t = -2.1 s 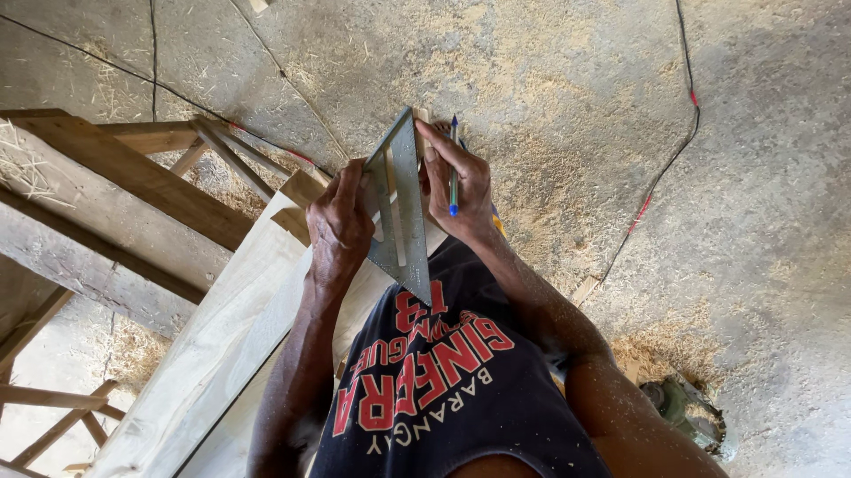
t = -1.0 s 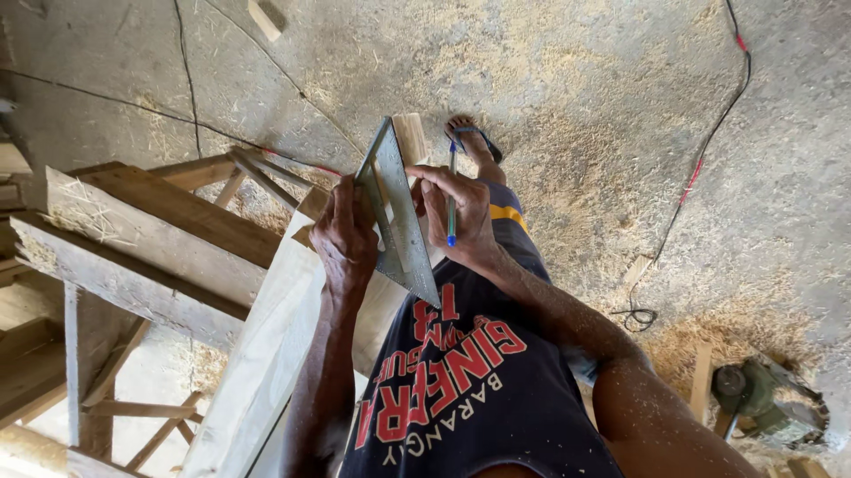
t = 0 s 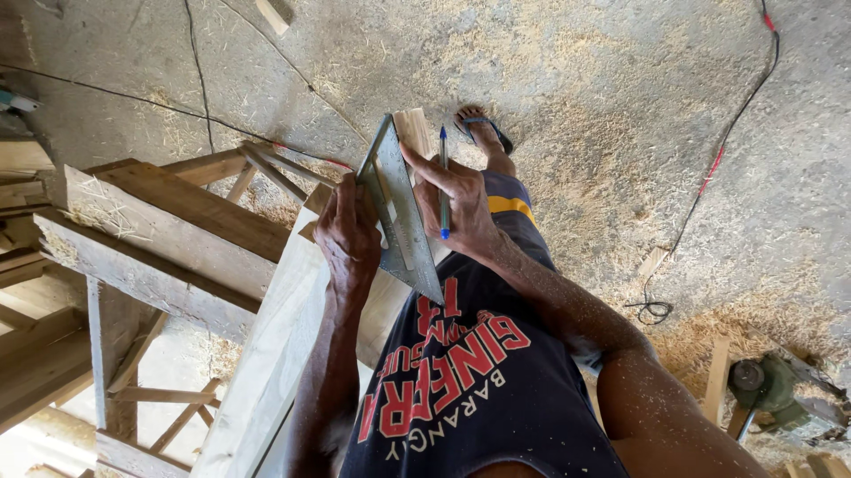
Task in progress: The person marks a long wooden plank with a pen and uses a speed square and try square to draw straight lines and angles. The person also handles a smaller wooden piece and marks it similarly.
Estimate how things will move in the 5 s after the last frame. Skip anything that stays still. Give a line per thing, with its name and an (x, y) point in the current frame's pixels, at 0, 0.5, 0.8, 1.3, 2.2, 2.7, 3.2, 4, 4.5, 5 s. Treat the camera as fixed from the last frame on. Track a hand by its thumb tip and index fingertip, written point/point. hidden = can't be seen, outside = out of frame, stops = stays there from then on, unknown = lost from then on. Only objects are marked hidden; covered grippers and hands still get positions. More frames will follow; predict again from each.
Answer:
grey triangular speed square: (398, 212) (394, 209) (395, 209) (395, 215) (336, 329) (399, 398) (418, 423) (430, 459) outside outside
blue ballpoint pen: (444, 183) (448, 197) (451, 191) (437, 175) (331, 177) (283, 116) (269, 204) outside outside outside
left hand: (358, 188)/(354, 173) (357, 186)/(350, 170) (354, 186)/(351, 170) (359, 190)/(355, 177) (330, 347)/(305, 349) (393, 421)/(390, 413) (422, 449)/(422, 439) (437, 473)/(436, 461) outside outside
right hand: (416, 179)/(408, 140) (428, 190)/(410, 164) (429, 184)/(413, 162) (413, 164)/(404, 142) (319, 200)/(318, 182) (270, 146)/(278, 125) (259, 222)/(275, 207) outside outside outside

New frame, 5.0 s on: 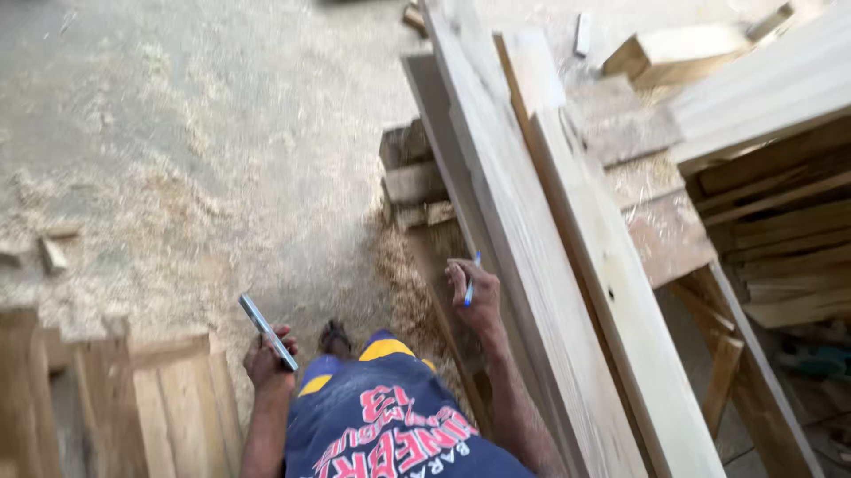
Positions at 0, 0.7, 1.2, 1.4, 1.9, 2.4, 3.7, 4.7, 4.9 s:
grey triangular speed square: (269, 335) (404, 58) (436, 45) (445, 64) (457, 58) (457, 42) (464, 55) (462, 51) (397, 51)
blue ballpoint pen: (472, 280) (504, 85) (509, 86) (517, 101) (524, 100) (525, 94) (520, 86) outside outside
left hand: (266, 323)/(272, 320) (392, 44)/(400, 49) (422, 26)/(430, 37) (428, 48)/(436, 56) (437, 48)/(444, 51) (435, 35)/(442, 36) (442, 52)/(449, 52) (435, 51)/(440, 41) (375, 47)/(384, 50)
right hand: (455, 263)/(451, 259) (496, 62)/(492, 66) (508, 69)/(506, 78) (513, 86)/(516, 94) (516, 90)/(521, 92) (517, 85)/(522, 87) (509, 81)/(517, 81) outside outside

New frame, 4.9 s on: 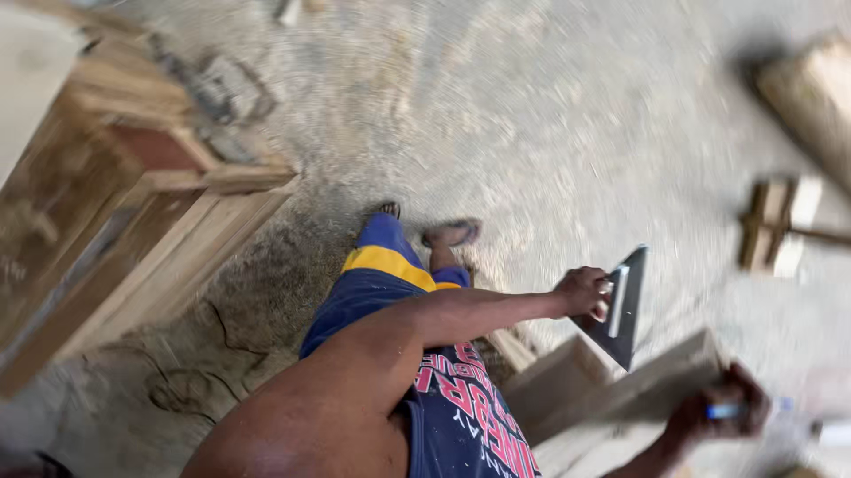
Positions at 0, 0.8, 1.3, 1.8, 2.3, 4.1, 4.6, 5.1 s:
grey triangular speed square: (620, 308) (194, 262) (23, 230) outside outside outside stops
blue ballpoint pen: (745, 409) (370, 250) (281, 162) (17, 20) outside hidden hidden hidden
short pale wooden board: (29, 80) (29, 80) (29, 80) (119, 150) (138, 156) hidden hidden (26, 237)
left hand: (616, 277)/(619, 287) (210, 230)/(225, 229) (68, 220)/(84, 215) outside outside outside outside outside
right hand: (751, 372)/(739, 363) (360, 242)/(354, 235) (251, 148)/(255, 143) outside outside unknown

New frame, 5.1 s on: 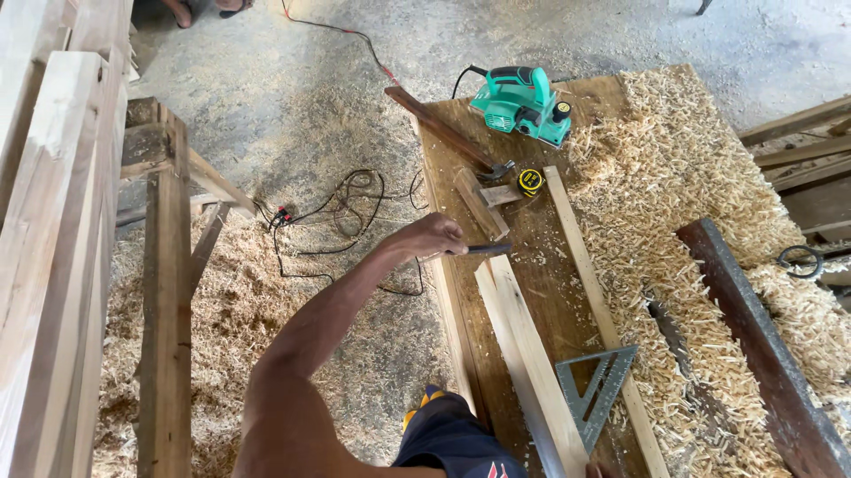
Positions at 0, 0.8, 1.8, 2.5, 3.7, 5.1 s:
black L-shaped try square: (465, 250) outside outside outside outside outside
short pale wooden board: (545, 405) (563, 471) stops
left hand: (467, 255)/(463, 252) outside/(668, 451) outside outside outside outside
right hand: (578, 452)/(604, 437) outside outside outside outside outside

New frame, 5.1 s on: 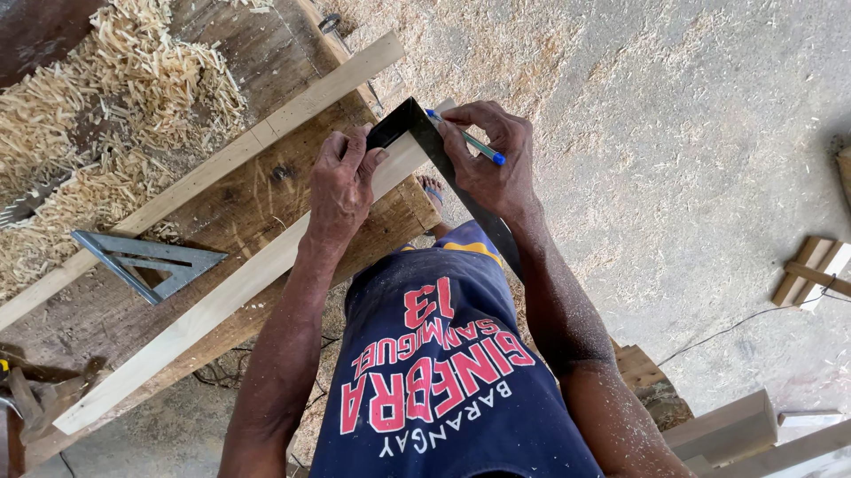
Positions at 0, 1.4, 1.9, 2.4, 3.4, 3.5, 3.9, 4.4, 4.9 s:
blue ballpoint pen: (465, 137) (188, 274) (138, 282) (149, 273) (87, 372) (69, 358) (117, 283) (141, 289) (147, 284)
black L-shaped try square: (440, 157) (99, 387) (131, 398) (141, 395) (167, 390) (160, 392) (140, 402) stops
left hand: (387, 154)/(373, 128) (143, 328)/(101, 328) (185, 330)/(117, 304) (168, 323)/(124, 313) (180, 298)/(148, 287) (181, 304)/(144, 292) (172, 321)/(124, 304) (164, 329)/(117, 316) (170, 330)/(117, 317)
right hand: (447, 127)/(446, 118) (161, 291)/(163, 279) (133, 293)/(131, 293) (157, 287)/(152, 287) (82, 392)/(110, 373) (66, 379)/(97, 361) (118, 302)/(132, 300) (141, 301)/(142, 301) (146, 296)/(142, 296)

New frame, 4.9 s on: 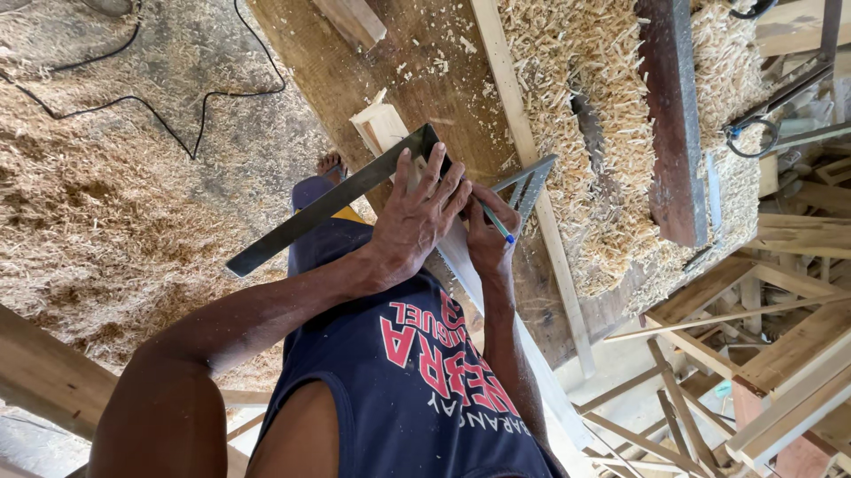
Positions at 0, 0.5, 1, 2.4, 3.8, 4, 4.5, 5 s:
grey triangular speed square: (520, 193) (520, 193) (520, 193) (488, 187) (454, 179) (445, 179) (433, 185) (429, 185)
blue ballpoint pen: (493, 219) (523, 177) (477, 119) (518, 211) (498, 224) (527, 233) (496, 212) (495, 216)
black L-shaped try square: (362, 182) (363, 184) (365, 183) (535, 134) (535, 76) stops
left hand: (438, 221)/(468, 181) (438, 219)/(463, 181) (439, 219)/(465, 186) (515, 99)/(517, 99) (477, 161)/(502, 144) (470, 156)/(480, 165) (451, 221)/(471, 177) (457, 220)/(467, 179)
right hand: (470, 197)/(466, 184) (508, 159)/(491, 145) (443, 114)/(441, 119) (493, 204)/(511, 204) (478, 206)/(479, 208) (488, 210)/(499, 208) (463, 202)/(471, 193) (463, 202)/(472, 192)

